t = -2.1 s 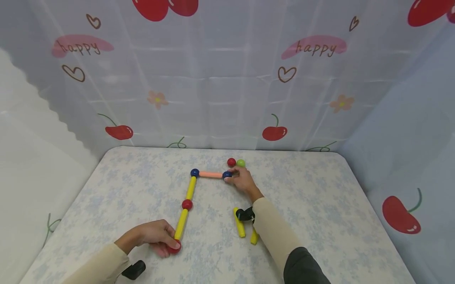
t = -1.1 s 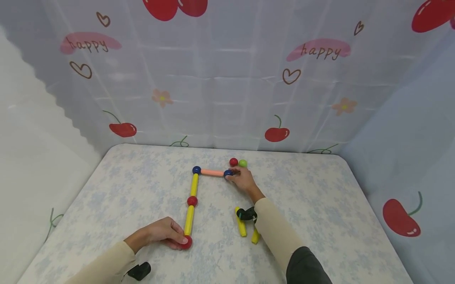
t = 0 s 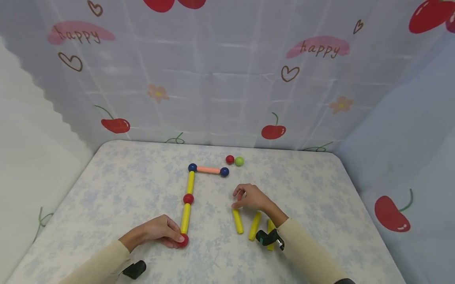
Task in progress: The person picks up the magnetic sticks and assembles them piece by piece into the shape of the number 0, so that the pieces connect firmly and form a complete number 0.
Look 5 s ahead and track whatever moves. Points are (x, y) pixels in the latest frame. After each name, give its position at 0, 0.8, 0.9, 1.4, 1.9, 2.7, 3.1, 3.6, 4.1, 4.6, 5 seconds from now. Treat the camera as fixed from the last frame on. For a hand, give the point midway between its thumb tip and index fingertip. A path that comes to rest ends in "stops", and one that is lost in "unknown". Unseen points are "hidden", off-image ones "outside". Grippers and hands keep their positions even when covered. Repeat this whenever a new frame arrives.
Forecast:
yellow magnetic stick: (237, 219) (237, 220) (236, 219) (223, 225) (210, 237) (206, 241) stops
right hand: (235, 201) (234, 218) (233, 218) (221, 226) (209, 238) (206, 242) (207, 243) (207, 243) (212, 224) (236, 170) (240, 160)

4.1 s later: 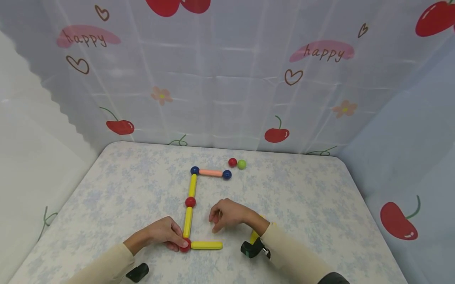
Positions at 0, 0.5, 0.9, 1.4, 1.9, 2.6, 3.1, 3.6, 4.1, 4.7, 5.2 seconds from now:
green magnetic ball: (242, 164) (242, 164) (242, 164) (242, 164) (242, 178) (236, 217) (229, 237) (228, 241) stops
right hand: (214, 227) (238, 173) (243, 163) (242, 164) (243, 178) (234, 218) (229, 239) (227, 242) stops

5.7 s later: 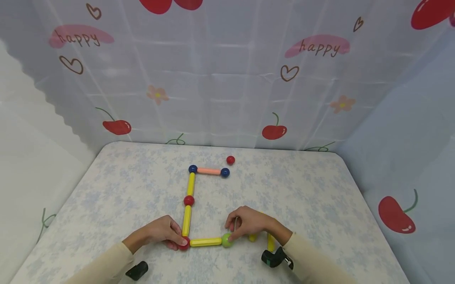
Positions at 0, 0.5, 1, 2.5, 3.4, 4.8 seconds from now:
yellow magnetic stick: (255, 228) (255, 228) (256, 227) (233, 207) (227, 215) (227, 219)
right hand: (230, 235) (251, 229) (256, 231) (231, 200) (226, 208) (228, 210)

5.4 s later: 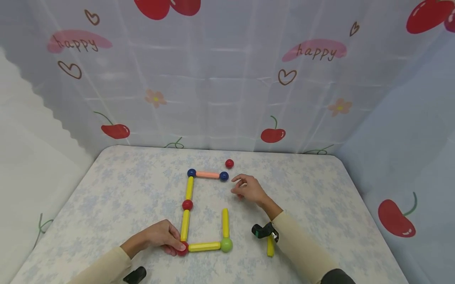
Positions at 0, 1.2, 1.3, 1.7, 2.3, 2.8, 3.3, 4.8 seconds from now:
red magnetic ball: (229, 163) (230, 161) (230, 161) (233, 163) (236, 174) (229, 190) (226, 198) (225, 202)
right hand: (233, 186) (228, 161) (228, 162) (232, 162) (236, 174) (228, 191) (226, 198) (224, 203)

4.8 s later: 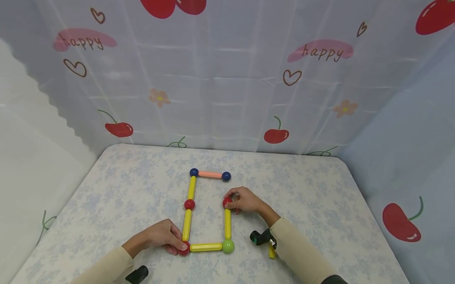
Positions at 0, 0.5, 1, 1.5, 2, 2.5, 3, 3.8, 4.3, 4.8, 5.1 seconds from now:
yellow magnetic stick: (272, 248) (272, 248) (272, 248) (273, 241) (269, 235) (256, 212) (243, 197) (227, 188) stops
right hand: (226, 204) (234, 201) (263, 225) (272, 245) (268, 238) (253, 211) (241, 191) (226, 182) stops

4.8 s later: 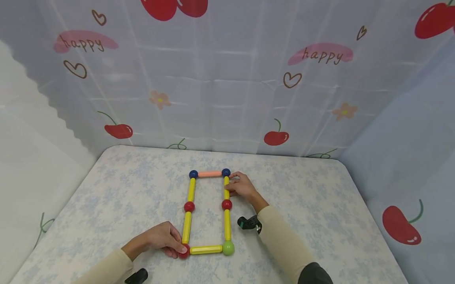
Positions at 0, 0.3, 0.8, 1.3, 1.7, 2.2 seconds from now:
left hand: (187, 250) (187, 249) (189, 236) (192, 218) (192, 215) (193, 214)

